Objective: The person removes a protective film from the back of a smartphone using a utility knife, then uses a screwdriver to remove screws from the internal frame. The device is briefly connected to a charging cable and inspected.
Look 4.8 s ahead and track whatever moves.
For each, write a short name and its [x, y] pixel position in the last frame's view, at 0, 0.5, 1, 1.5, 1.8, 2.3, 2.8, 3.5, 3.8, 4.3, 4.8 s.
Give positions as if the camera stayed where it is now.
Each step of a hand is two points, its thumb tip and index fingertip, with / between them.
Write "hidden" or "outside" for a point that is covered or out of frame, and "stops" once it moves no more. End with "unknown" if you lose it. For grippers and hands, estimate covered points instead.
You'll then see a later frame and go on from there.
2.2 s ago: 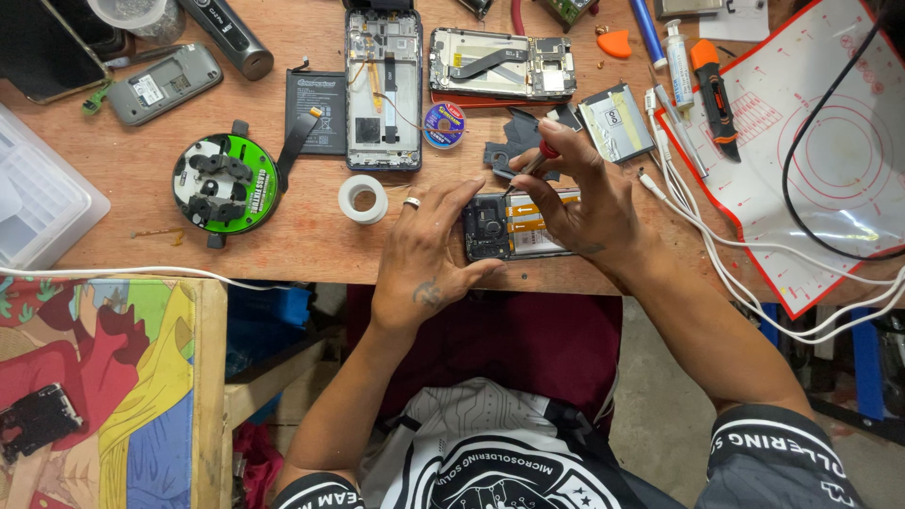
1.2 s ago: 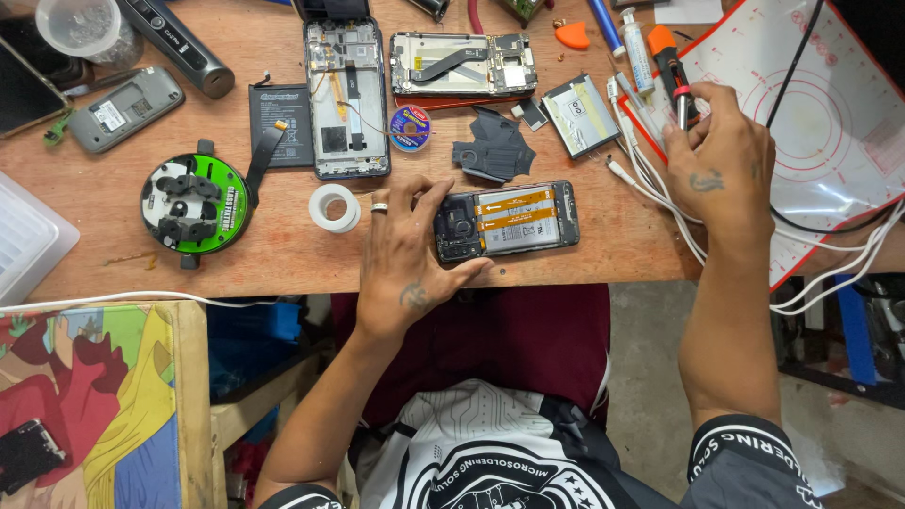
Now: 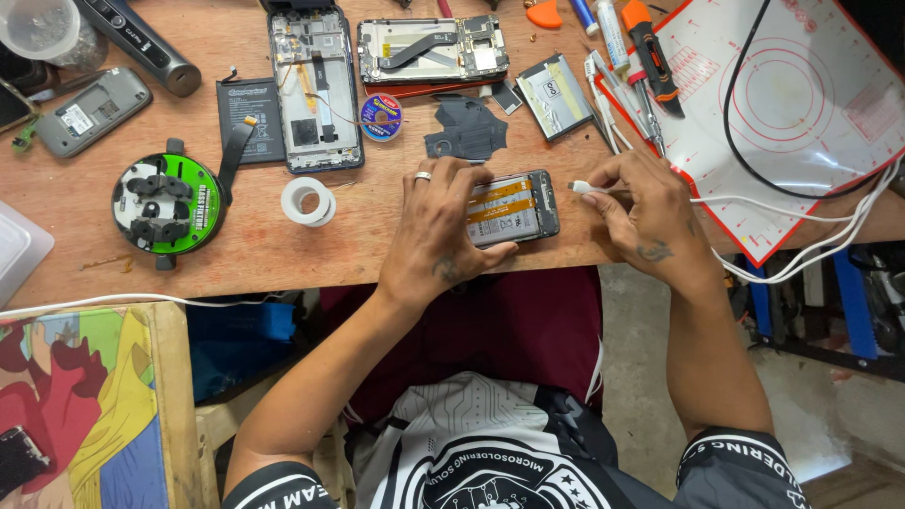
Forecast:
black smartphone with exposed battery and orange tabs: [498, 212] [506, 220] [484, 228] [489, 224] [493, 231] [477, 231] [436, 192] [431, 189] [431, 192] [437, 194] [445, 198]
white charging cable: [693, 199] [677, 220] stops
white charging cable: [619, 99] [619, 99] [619, 99] [619, 99] [619, 99] [619, 99] [606, 82] [684, 221] [672, 219] [675, 220] [680, 220]
left hand: [507, 252]/[486, 176] [510, 261]/[472, 199] [476, 278]/[451, 215] [489, 256]/[466, 210] [485, 264]/[478, 219] [470, 288]/[455, 230] [461, 209]/[460, 210] [450, 209]/[459, 208] [452, 214]/[456, 218] [460, 214]/[463, 231] [476, 222]/[472, 246]
right hand: [585, 197]/[597, 185] [572, 258]/[565, 204] [512, 282]/[531, 222] [518, 270]/[548, 166] [553, 224]/[530, 198] [537, 237]/[533, 218] [593, 101]/[611, 92] [557, 213]/[556, 191] [545, 215]/[548, 208] stops

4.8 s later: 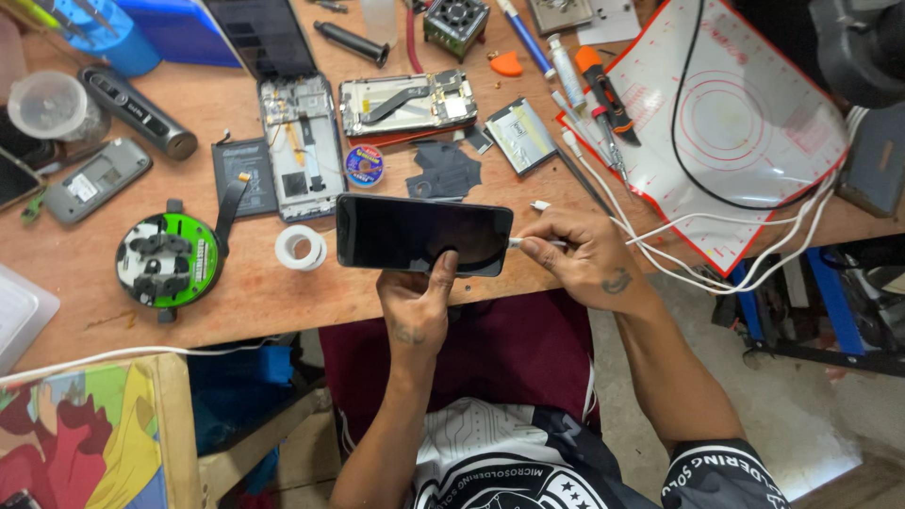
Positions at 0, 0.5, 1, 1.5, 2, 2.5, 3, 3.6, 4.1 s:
black smartphone with exposed battery and orange tabs: [423, 235] [427, 244] [431, 244] [428, 247] [430, 244] [431, 245] [434, 244] [437, 245] [442, 242]
white charging cable: [639, 238] [647, 240] [653, 244] [644, 242] [663, 232] [654, 237] [648, 239] stops
left hand: [453, 254]/[452, 276] [458, 261]/[458, 267] [459, 259]/[460, 277] [460, 261]/[463, 291] [461, 260]/[459, 262] [461, 263]/[459, 259] [463, 262]/[460, 260] [465, 260]/[470, 265] [467, 259]/[474, 269]
right hand: [523, 244]/[521, 240] [524, 242]/[521, 232] [521, 252]/[518, 228] [520, 252]/[517, 232] [535, 256]/[526, 188] [528, 261]/[525, 215] [519, 257]/[520, 231] [519, 256]/[532, 241] [520, 258]/[534, 244]

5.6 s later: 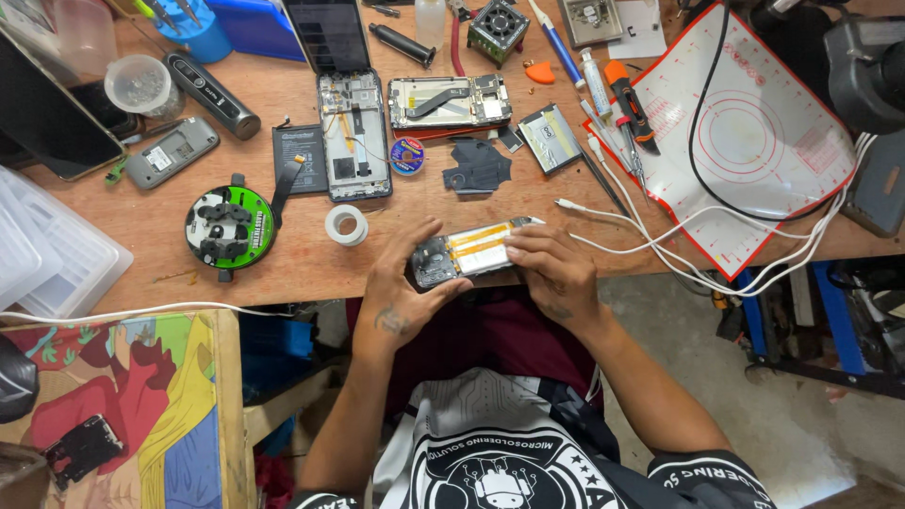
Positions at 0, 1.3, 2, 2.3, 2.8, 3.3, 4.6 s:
black smartphone with exposed battery and orange tabs: [477, 252] [477, 231] [468, 234] [467, 234] [468, 236] [460, 233] [456, 232]
red-capped precision screwdriver: [631, 150] [631, 150] [629, 131] [637, 121] [476, 181] [452, 193] [423, 214]
white charging cable: [643, 246] [597, 259] [574, 255] stops
left hand: [472, 288]/[437, 220] [470, 273]/[446, 211] [449, 277]/[414, 209] [451, 273]/[414, 207] [454, 275]/[406, 201] [451, 274]/[405, 195] [458, 270]/[409, 199]
right hand: [518, 259]/[512, 255] [613, 247]/[613, 230] [621, 138]/[639, 113] [629, 118]/[635, 101] [469, 168]/[480, 140] [445, 196]/[447, 166] [411, 236]/[410, 188]

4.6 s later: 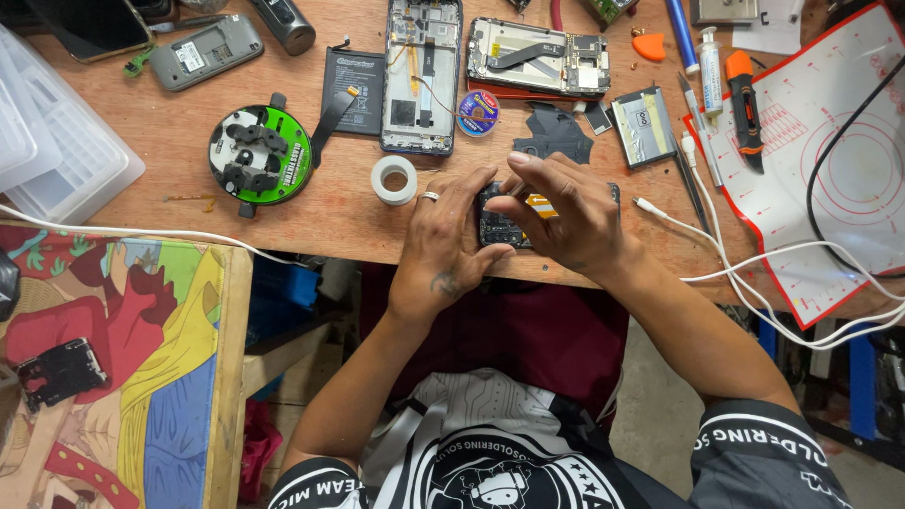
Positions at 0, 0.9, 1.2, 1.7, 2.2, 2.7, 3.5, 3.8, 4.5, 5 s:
red-capped precision screwdriver: [512, 188] [511, 201] [522, 192] [516, 204] [520, 194] [519, 191] [516, 200] [519, 199] [536, 176] [561, 160]
left hand: [526, 257]/[489, 164] [524, 256]/[492, 165] [527, 255]/[492, 164] [523, 255]/[493, 165] [524, 256]/[493, 165] [515, 254]/[492, 168] [522, 253]/[493, 167] [525, 255]/[491, 168] [516, 254]/[491, 172] [486, 226]/[487, 217]
right hand: [489, 210]/[516, 156] [510, 219]/[506, 186] [511, 216]/[509, 174] [503, 224]/[508, 189] [502, 223]/[509, 171] [498, 222]/[509, 167] [504, 227]/[515, 186] [507, 226]/[516, 179] [523, 199]/[542, 144] [547, 174]/[574, 124]

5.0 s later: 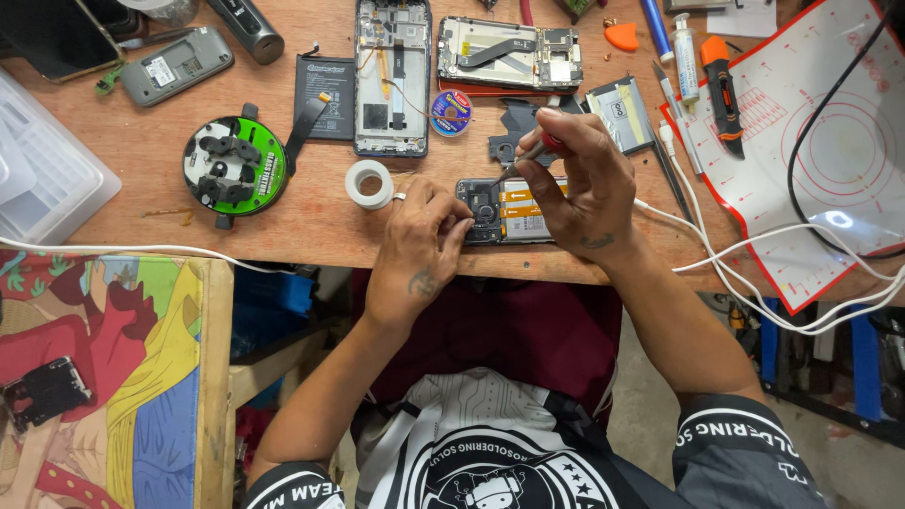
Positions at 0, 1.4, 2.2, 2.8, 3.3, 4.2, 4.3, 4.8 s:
black smartphone with exposed battery and orange tabs: [520, 211] [541, 209] [521, 207] stops
red-capped precision screwdriver: [530, 154] [607, 105] [526, 151] [518, 153] [507, 163] [509, 158] [516, 158] [513, 149]
left hand: [466, 225]/[466, 216] [530, 133]/[527, 136] [493, 245]/[465, 157] stops
right hand: [520, 169]/[540, 118] [613, 101]/[672, 58] [519, 159]/[531, 113] [497, 163]/[514, 120] [501, 172]/[496, 134] [504, 169]/[506, 132] [501, 168]/[505, 131] [510, 168]/[515, 117]

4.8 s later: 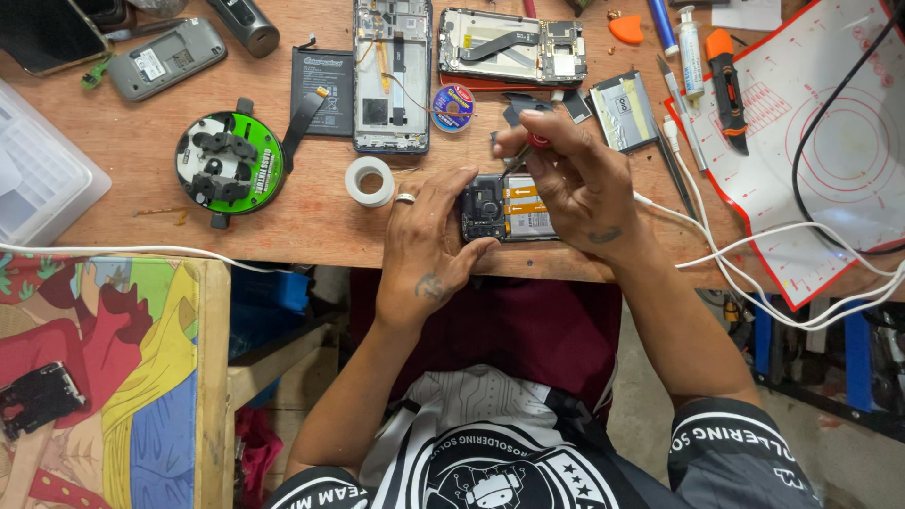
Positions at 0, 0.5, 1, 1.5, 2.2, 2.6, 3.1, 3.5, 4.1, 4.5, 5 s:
red-capped precision screwdriver: [522, 154] [526, 153] [522, 159] [528, 150] [542, 140] [562, 132] [554, 141] [537, 147] [537, 147] [534, 150] [538, 142]
left hand: [496, 247]/[471, 166] [495, 248]/[472, 166] [495, 248]/[471, 166] [495, 248]/[470, 168] [500, 225]/[472, 165] [509, 181]/[505, 178] [497, 173]/[496, 168] [487, 167]/[495, 159] [486, 170]/[496, 160] [485, 175]/[496, 163] [496, 180]/[496, 165]
right hand: [518, 173]/[525, 121] [515, 165]/[528, 114] [518, 175]/[531, 129] [510, 165]/[527, 110] [540, 146]/[568, 90] [559, 133]/[595, 88] [547, 146]/[581, 92] [529, 157]/[551, 108] [526, 155]/[546, 106] [525, 166]/[538, 118] [531, 152]/[559, 97]

